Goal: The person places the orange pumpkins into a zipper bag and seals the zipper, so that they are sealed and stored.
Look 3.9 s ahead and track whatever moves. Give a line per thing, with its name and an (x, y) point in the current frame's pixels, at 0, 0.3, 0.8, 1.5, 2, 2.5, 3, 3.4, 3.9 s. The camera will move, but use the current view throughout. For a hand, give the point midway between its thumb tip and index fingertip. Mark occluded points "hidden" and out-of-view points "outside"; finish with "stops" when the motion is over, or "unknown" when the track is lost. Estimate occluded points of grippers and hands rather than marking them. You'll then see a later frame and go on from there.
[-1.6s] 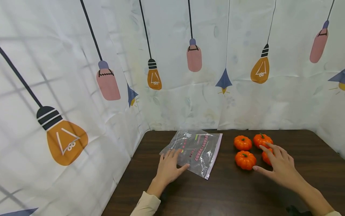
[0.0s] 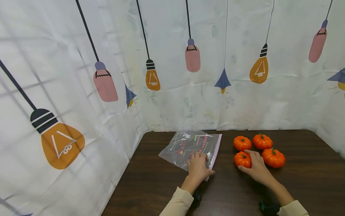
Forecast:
small orange pumpkin: (243, 160) (243, 160) (243, 161) (240, 159) (234, 155) (229, 151) (226, 151) (225, 152) (223, 154)
left hand: (207, 170) (205, 170) (203, 172) (201, 172) (200, 168) (204, 164) (204, 162) stops
right hand: (238, 160) (238, 161) (238, 162) (236, 160) (230, 155) (225, 150) (222, 151) (220, 152) (219, 153)

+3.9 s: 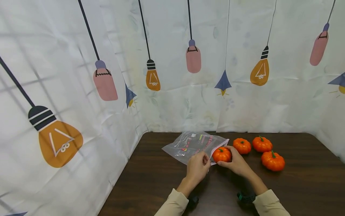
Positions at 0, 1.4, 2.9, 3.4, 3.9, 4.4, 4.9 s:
small orange pumpkin: (222, 155) (221, 157) (212, 152) stops
right hand: (218, 155) (217, 158) (214, 158) (218, 155) (239, 144) (263, 144) (273, 153)

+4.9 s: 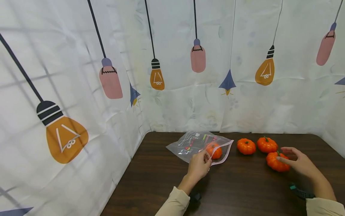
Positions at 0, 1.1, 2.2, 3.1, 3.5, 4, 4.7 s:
small orange pumpkin: (278, 161) (278, 159) (268, 150) (254, 150) (247, 152) (239, 156) (231, 157)
right hand: (278, 154) (277, 158) (267, 150) (252, 149) (246, 151) (237, 155) (228, 157)

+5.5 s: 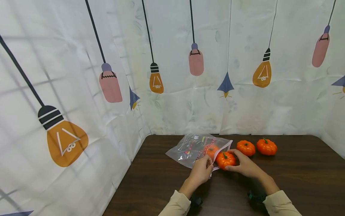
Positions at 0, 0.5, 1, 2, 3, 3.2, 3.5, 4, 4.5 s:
small orange pumpkin: (226, 160) (223, 162) (224, 160) (224, 156) (215, 153) (214, 152) (210, 153) stops
right hand: (223, 160) (219, 162) (221, 160) (222, 156) (217, 159) (215, 160) (214, 160) (228, 152) (243, 144)

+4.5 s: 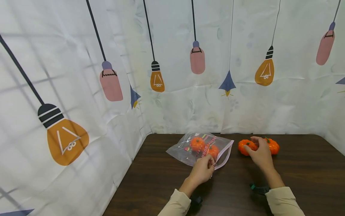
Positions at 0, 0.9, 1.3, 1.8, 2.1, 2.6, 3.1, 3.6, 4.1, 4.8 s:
small orange pumpkin: (247, 148) (244, 149) (244, 149) (244, 149) (248, 148) (244, 149) (234, 158) (228, 161) (225, 160) (219, 158)
left hand: (209, 168) (205, 169) (204, 171) (203, 171) (200, 169) stops
right hand: (245, 143) (244, 151) (244, 150) (243, 151) (246, 149) (244, 150) (234, 158) (226, 162) (223, 161) (216, 160)

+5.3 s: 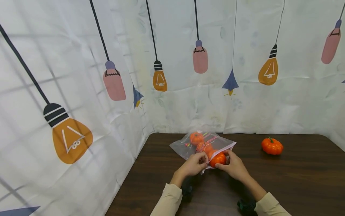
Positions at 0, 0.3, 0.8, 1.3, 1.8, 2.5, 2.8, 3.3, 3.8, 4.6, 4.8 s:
small orange pumpkin: (218, 159) (222, 156) (222, 154) (221, 153) (214, 152) stops
right hand: (216, 160) (221, 158) (223, 158) (222, 158) (216, 160) (227, 154) (239, 147) (267, 141) (274, 145) (268, 147) (268, 147)

